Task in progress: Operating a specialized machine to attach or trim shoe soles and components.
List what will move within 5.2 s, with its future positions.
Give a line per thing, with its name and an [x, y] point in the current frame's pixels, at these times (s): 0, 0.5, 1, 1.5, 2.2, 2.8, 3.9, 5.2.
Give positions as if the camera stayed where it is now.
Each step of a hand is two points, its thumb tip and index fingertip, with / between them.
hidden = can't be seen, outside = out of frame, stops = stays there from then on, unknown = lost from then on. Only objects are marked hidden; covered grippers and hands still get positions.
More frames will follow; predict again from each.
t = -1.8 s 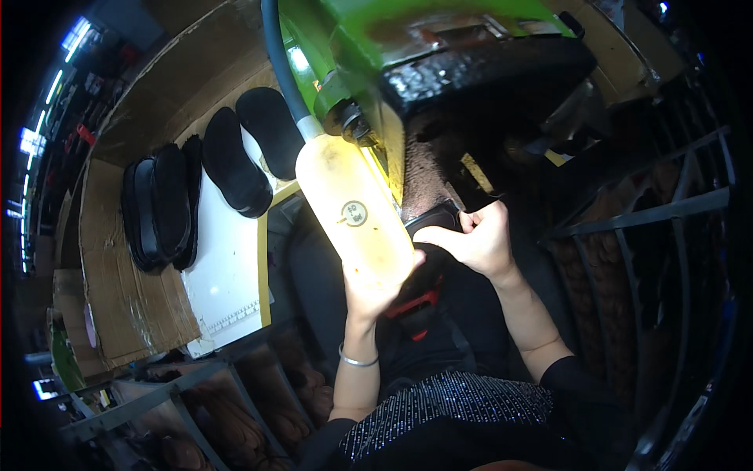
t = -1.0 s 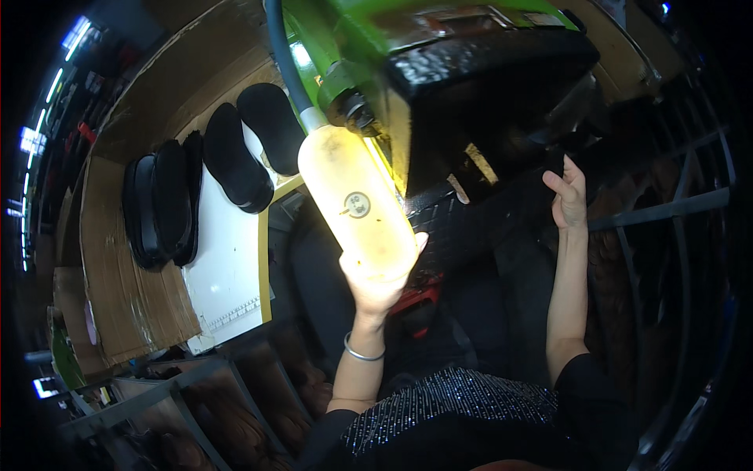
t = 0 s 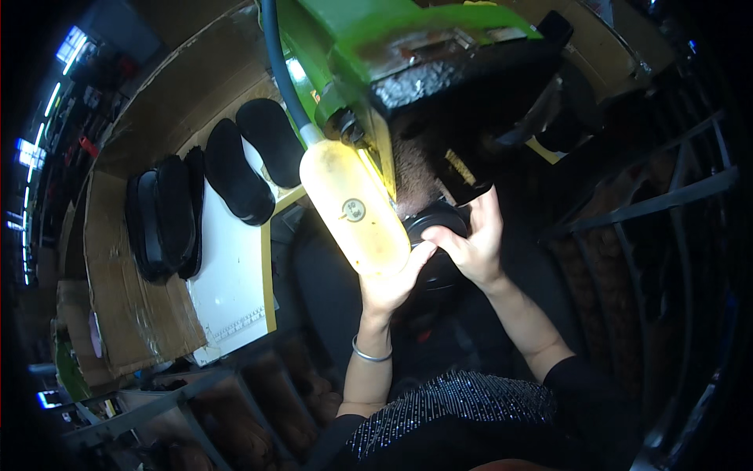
black shoe sole: [433, 250] [471, 256] [381, 262] [481, 216] [359, 283] [270, 135] stops
black shoe sole: [175, 212] [175, 212] [175, 212] [175, 212] [175, 212] [175, 212] [175, 212] [453, 263]
left hand: [425, 250]/[411, 237] [421, 250]/[402, 237] [332, 293]/[312, 286] [430, 246]/[417, 231] [293, 316]/[278, 297] [271, 179]/[268, 168] [336, 272]/[312, 257] [443, 241]/[432, 241]
right hand: [422, 236]/[458, 174] [522, 260]/[528, 241] [464, 228]/[473, 211] [547, 181]/[551, 165] [454, 216]/[454, 175] [435, 250]/[422, 260] [483, 252]/[478, 244] [437, 327]/[432, 307]

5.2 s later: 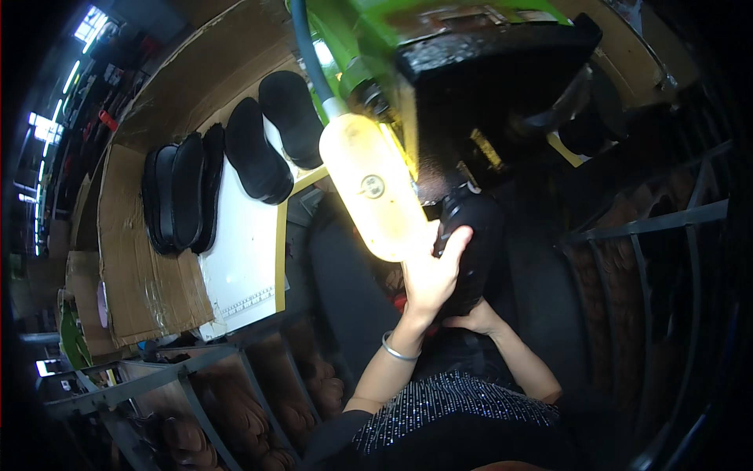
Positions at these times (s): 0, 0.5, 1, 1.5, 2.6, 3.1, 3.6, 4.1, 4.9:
black shoe sole: [468, 257] [493, 250] [459, 221] [432, 248] [462, 224] [435, 244] [299, 222] [256, 151] [256, 151]
black shoe sole: [187, 191] [187, 191] [187, 191] [187, 191] [187, 191] [187, 191] [187, 191] [176, 222] [458, 261]
left hand: [460, 233]/[449, 232] [459, 234]/[447, 219] [395, 245]/[380, 230] [392, 297]/[384, 283] [368, 237]/[351, 217] [361, 301]/[347, 300] [231, 246]/[205, 233] [194, 273]/[183, 271] [420, 257]/[407, 246]
right hand: [446, 321]/[443, 300] [534, 291]/[539, 261] [538, 202]/[542, 176] [436, 226]/[451, 173] [522, 176]/[524, 155] [431, 232]/[461, 196] [377, 275]/[368, 269] [346, 196]/[335, 166] [483, 301]/[481, 282]

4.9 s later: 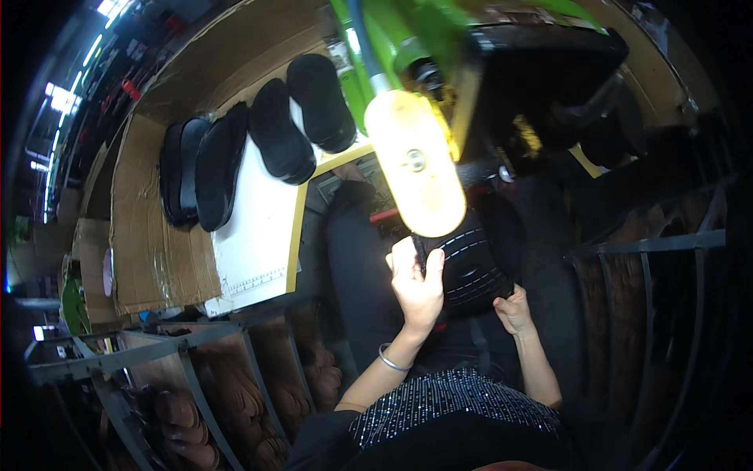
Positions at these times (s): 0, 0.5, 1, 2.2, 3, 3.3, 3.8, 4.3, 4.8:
black shoe sole: [473, 259] [487, 267] [502, 215] [505, 246] [535, 224] [530, 220] [480, 218] [451, 244] [497, 215]
left hand: [437, 250]/[426, 239] [456, 258]/[440, 231] [428, 224]/[414, 210] [448, 254]/[451, 265] [481, 279]/[466, 252] [481, 259]/[463, 246] [424, 226]/[412, 209] [394, 261]/[373, 256] [433, 223]/[417, 216]
right hand: [493, 302]/[492, 283] [537, 283]/[549, 262] [568, 184]/[569, 162] [526, 263]/[530, 225] [564, 236]/[564, 206] [563, 228]/[562, 201] [527, 207]/[521, 188] [486, 235]/[484, 204] [545, 189]/[543, 165]

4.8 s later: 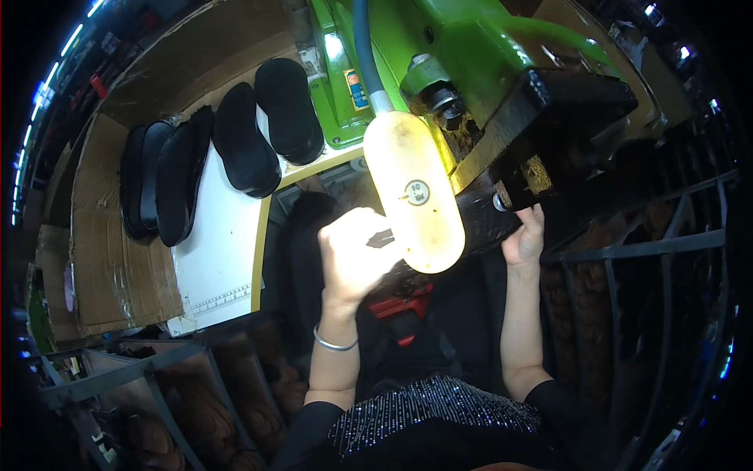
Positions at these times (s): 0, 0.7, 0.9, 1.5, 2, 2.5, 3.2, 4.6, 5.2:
black shoe sole: [471, 230] [478, 274] [550, 272] [485, 234] [431, 242] [405, 269] [455, 264] [442, 251] [492, 248]
left hand: [407, 239]/[391, 232] [357, 259]/[350, 292] [207, 286]/[213, 314] [426, 263]/[406, 247] [373, 234]/[359, 225] [339, 300]/[322, 297] [447, 242]/[440, 230] [424, 269]/[420, 247] [434, 252]/[424, 232]
right hand: [517, 202]/[515, 179] [507, 258]/[506, 231] [591, 251]/[594, 240] [533, 224]/[531, 199] [494, 218]/[494, 195] [439, 248]/[451, 225] [440, 320]/[438, 297] [432, 236]/[468, 189] [539, 248]/[548, 239]

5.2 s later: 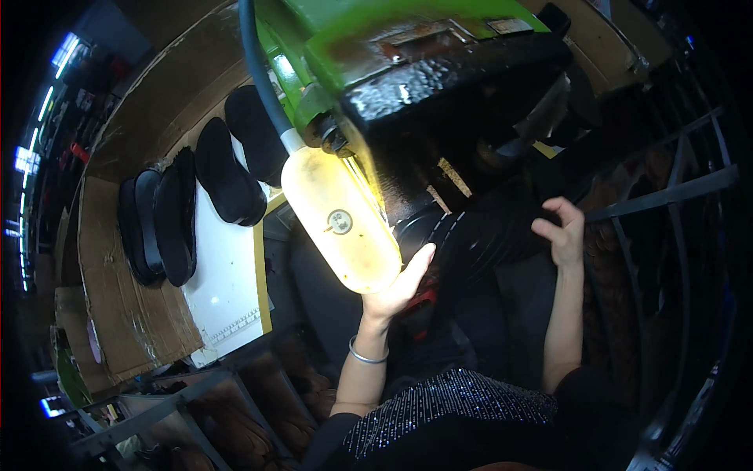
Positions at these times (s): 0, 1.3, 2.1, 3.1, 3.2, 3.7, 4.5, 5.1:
black shoe sole: [482, 233] [260, 133] stops
black shoe sole: [175, 219] [175, 219] [399, 268] [376, 274] [390, 276] [440, 240] [453, 229] [401, 277]
left hand: [421, 248]/[407, 231] [206, 254]/[182, 232] [346, 309]/[336, 298] [328, 299]/[314, 286] [349, 315]/[338, 305] [428, 240]/[422, 228] [393, 261]/[374, 237] [369, 320]/[362, 300]
right hand: [532, 224]/[540, 212] [429, 276]/[429, 268] [480, 223]/[461, 204] [444, 226]/[447, 206] [435, 235]/[439, 214] [442, 277]/[438, 249] [513, 195]/[514, 180] [407, 242]/[420, 209]

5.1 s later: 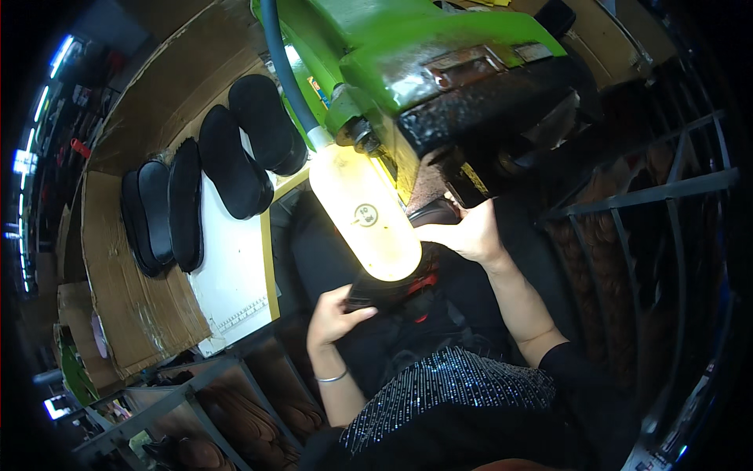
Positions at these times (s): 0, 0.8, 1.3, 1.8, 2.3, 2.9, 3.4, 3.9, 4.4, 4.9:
black shoe sole: [406, 265] [487, 221] [374, 262] [231, 161] stops
black shoe sole: [185, 204] [185, 204] [185, 204] [185, 204] [184, 209] [183, 218] [194, 245] stops
black shoe sole: [154, 213] [154, 213] [154, 213] [154, 213] [154, 213] [154, 213] [165, 275] [431, 257] [462, 254] [492, 244]
left hand: [375, 308]/[368, 288] [439, 233]/[426, 218] [308, 292]/[294, 274] [249, 221]/[239, 194] [208, 261]/[194, 255] [209, 249]/[185, 245] [194, 348]/[185, 345] [386, 283]/[372, 265] [462, 213]/[453, 217] [432, 239]/[421, 236]
right hand: [415, 232]/[427, 201] [536, 206]/[544, 188] [460, 207]/[461, 183] [426, 249]/[427, 246] [433, 241]/[435, 241] [431, 250]/[433, 250] [430, 254]/[431, 253] [511, 224]/[502, 203] [469, 306]/[461, 279] [546, 261]/[549, 227]

